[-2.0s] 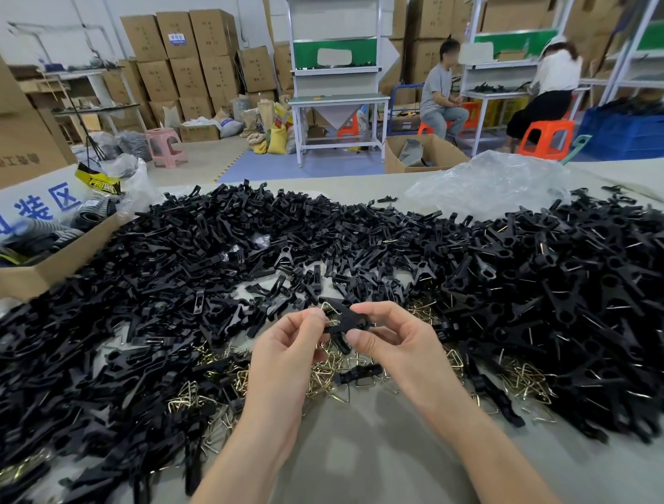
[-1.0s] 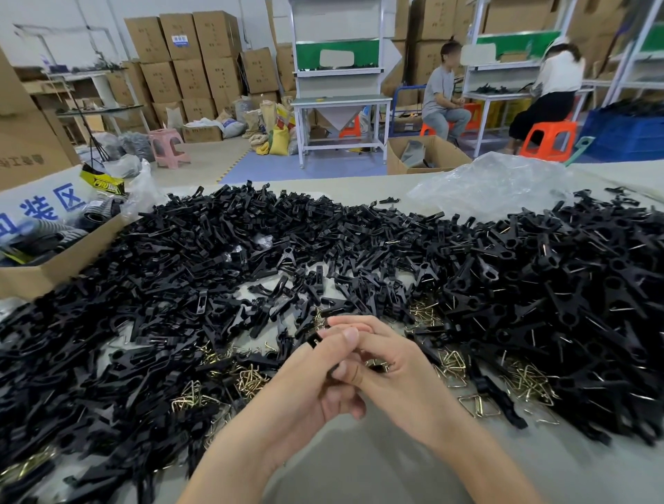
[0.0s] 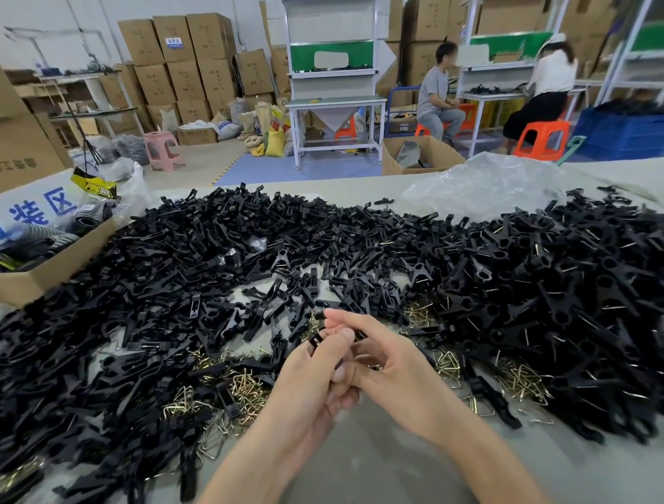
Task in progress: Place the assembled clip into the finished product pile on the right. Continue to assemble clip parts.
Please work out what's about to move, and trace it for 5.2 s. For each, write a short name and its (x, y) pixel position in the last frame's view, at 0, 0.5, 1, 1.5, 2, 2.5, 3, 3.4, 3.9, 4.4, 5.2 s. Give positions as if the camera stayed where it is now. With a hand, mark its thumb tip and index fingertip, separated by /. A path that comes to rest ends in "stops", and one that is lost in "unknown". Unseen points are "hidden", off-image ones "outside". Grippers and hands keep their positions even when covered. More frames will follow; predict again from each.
black plastic clip: (324, 339) (336, 355) hidden hidden hidden hidden hidden hidden hidden hidden hidden
black plastic clip half: hidden hidden hidden hidden (372, 378) (360, 336) (382, 325) (378, 330) (361, 334) (353, 339) (353, 335)
black plastic clip half: hidden hidden hidden hidden hidden (337, 349) (246, 307) (332, 342) (323, 325) (338, 335) (344, 335)
left hand: (359, 331)/(335, 370) (370, 346)/(372, 355) (368, 363)/(371, 343) (267, 403)/(236, 361) (290, 344)/(273, 353) (347, 352)/(341, 347) (246, 313)/(244, 290) (312, 330)/(334, 321) (308, 330)/(330, 334) (326, 336)/(343, 330) (331, 346)/(342, 341)
right hand: (324, 362)/(323, 310) (338, 378)/(323, 344) (454, 253)/(439, 244) (322, 384)/(315, 358) (350, 362)/(330, 356) (353, 339)/(332, 335) (373, 335)/(366, 311) (366, 337)/(358, 320) (353, 346)/(345, 324) (340, 355)/(333, 328) (343, 355)/(328, 339)

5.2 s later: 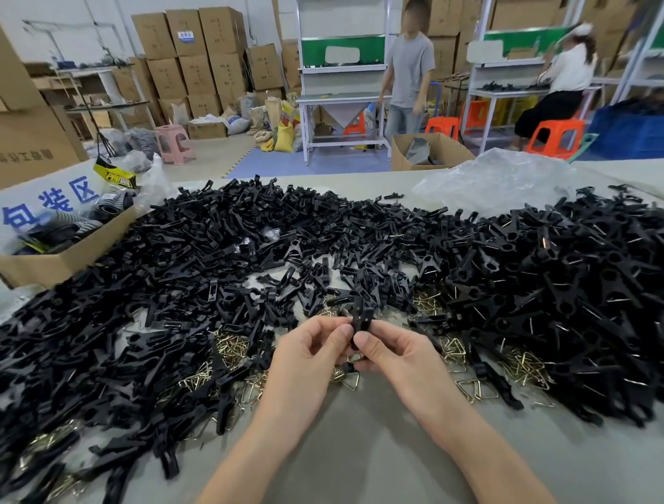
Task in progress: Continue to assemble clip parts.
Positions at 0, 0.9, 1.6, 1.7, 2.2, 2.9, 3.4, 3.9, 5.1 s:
black plastic clip half: (365, 318) (385, 303) (370, 317) (368, 317) (376, 313) (381, 310) (383, 309) (357, 330) (355, 333)
black plastic clip half: (357, 318) (382, 305) (363, 314) (362, 315) (370, 310) (374, 308) (375, 307) (353, 328) (353, 329)
gold wire spring: hidden hidden (336, 325) (336, 326) (336, 325) (352, 342) (332, 326) (335, 321) (344, 323)
left hand: (344, 328)/(354, 324) (320, 329)/(324, 330) (326, 325)/(343, 315) (326, 325)/(345, 316) (328, 328)/(341, 316) (344, 337)/(360, 328) (325, 318)/(339, 328) (326, 313)/(339, 322) (344, 325)/(345, 308)
right hand: (356, 335)/(341, 321) (372, 321)/(369, 306) (356, 328)/(344, 311) (358, 326)/(344, 310) (365, 325)/(355, 307) (374, 323)/(357, 307) (374, 322)/(358, 308) (347, 347)/(347, 312) (352, 348)/(345, 312)

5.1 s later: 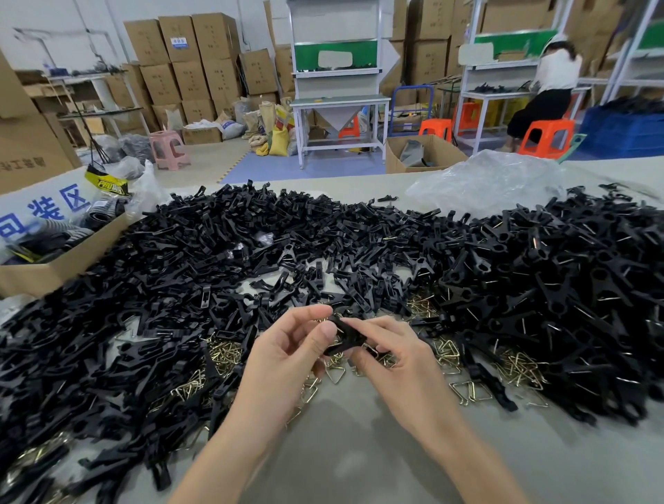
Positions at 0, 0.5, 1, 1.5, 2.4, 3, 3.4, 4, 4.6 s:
black plastic clip half: (347, 338) (328, 360) (327, 359) (327, 367) (354, 333) (357, 324) (358, 327) (487, 269) hidden
black plastic clip half: (344, 334) hidden hidden hidden (352, 336) (355, 327) (356, 330) (484, 269) hidden
gold wire spring: (336, 327) hidden hidden hidden (365, 335) hidden hidden hidden hidden
left hand: (335, 330)/(336, 313) (363, 365)/(368, 344) (358, 360)/(361, 356) (355, 357)/(361, 353) (335, 340)/(357, 321) (326, 326)/(352, 320) (331, 332)/(351, 322) (333, 348)/(350, 336) (320, 354)/(298, 332)
right hand: (345, 353)/(337, 317) (345, 376)/(318, 340) (337, 391)/(314, 339) (334, 393)/(314, 346) (341, 355)/(341, 325) (361, 322)/(335, 323) (367, 319)/(340, 332) (477, 269)/(467, 267) (360, 330)/(350, 305)

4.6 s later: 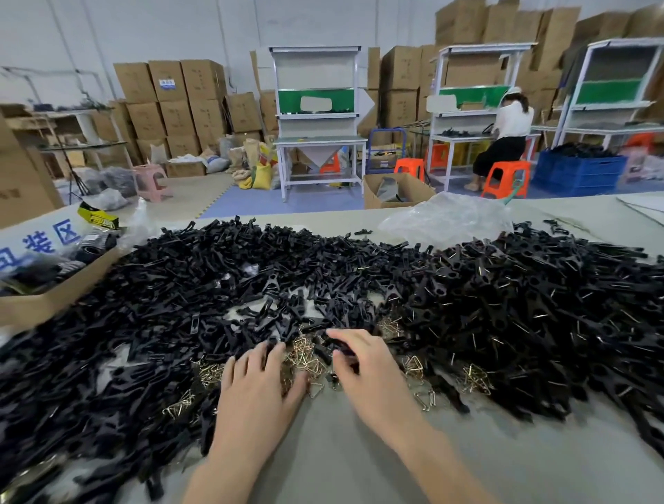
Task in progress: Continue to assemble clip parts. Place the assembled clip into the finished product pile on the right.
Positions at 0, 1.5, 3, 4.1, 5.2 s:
black plastic clip: hidden (317, 332) (327, 349) (332, 330) (325, 342)
left hand: (300, 372)/(280, 354) (305, 340)/(312, 335) (302, 357)/(312, 324) (290, 344)/(296, 349) (294, 341)/(292, 324)
right hand: (335, 347)/(326, 326) (318, 351)/(314, 339) (323, 350)/(319, 332) (330, 344)/(339, 330) (321, 356)/(329, 340)

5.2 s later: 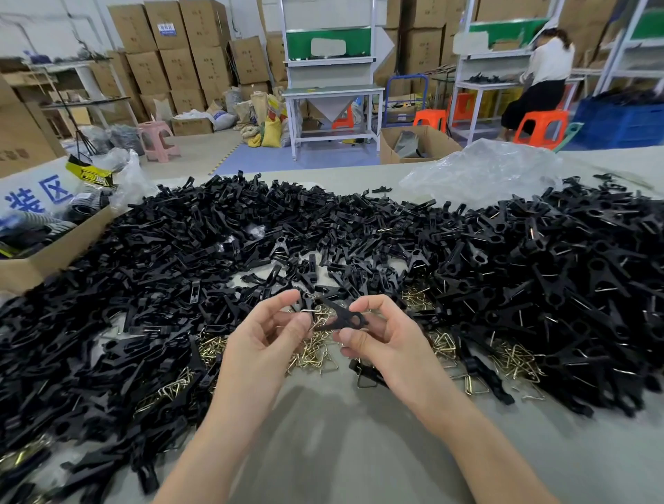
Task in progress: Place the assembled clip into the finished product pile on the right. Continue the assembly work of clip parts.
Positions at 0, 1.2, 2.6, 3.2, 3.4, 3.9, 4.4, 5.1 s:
black plastic clip: (343, 318) (335, 329) (319, 354) hidden hidden hidden hidden hidden
gold wire spring: (310, 315) (321, 327) hidden hidden hidden hidden hidden hidden
black plastic clip half: hidden hidden hidden hidden hidden hidden (346, 329) (352, 299)
left hand: (306, 317)/(303, 296) (326, 328)/(320, 303) (339, 330)/(352, 368) (308, 341)/(304, 322) (280, 333)/(264, 309) (312, 326)/(309, 316) (300, 319)/(306, 313) (340, 321)/(353, 314)
right hand: (339, 334)/(348, 315) (335, 342)/(340, 320) (315, 368)/(307, 338) (367, 287)/(358, 269) (329, 346)/(329, 317) (344, 340)/(335, 339) (346, 329)/(335, 319) (361, 298)/(342, 292)

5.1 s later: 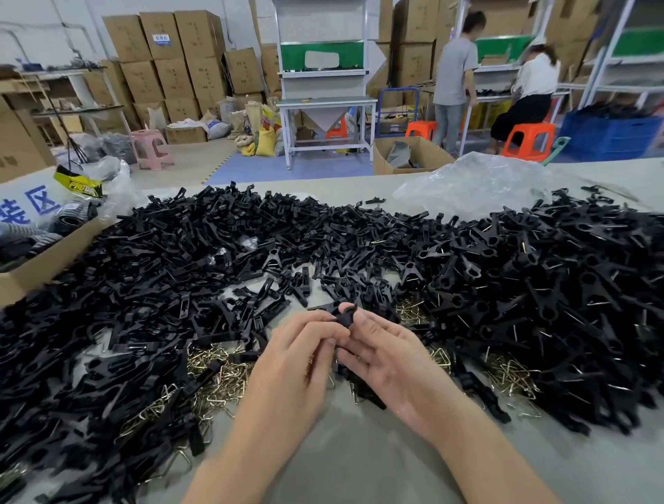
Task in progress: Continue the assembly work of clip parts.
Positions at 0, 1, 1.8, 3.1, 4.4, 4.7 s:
black plastic clip half: (344, 315) (357, 329) (357, 332) (351, 326) (366, 313) (358, 319)
black plastic clip half: (324, 311) (320, 330) (313, 319) (335, 336) (360, 315) (354, 323)
left hand: (332, 339)/(345, 331) (311, 322)/(319, 311) (306, 324)/(308, 319) (333, 347)/(344, 334) (316, 338)/(312, 342) (296, 323)/(307, 319)
right hand: (354, 314)/(334, 308) (351, 332)/(343, 303) (350, 328)/(345, 308) (342, 338)/(345, 307) (358, 323)/(374, 306) (345, 335)/(360, 315)

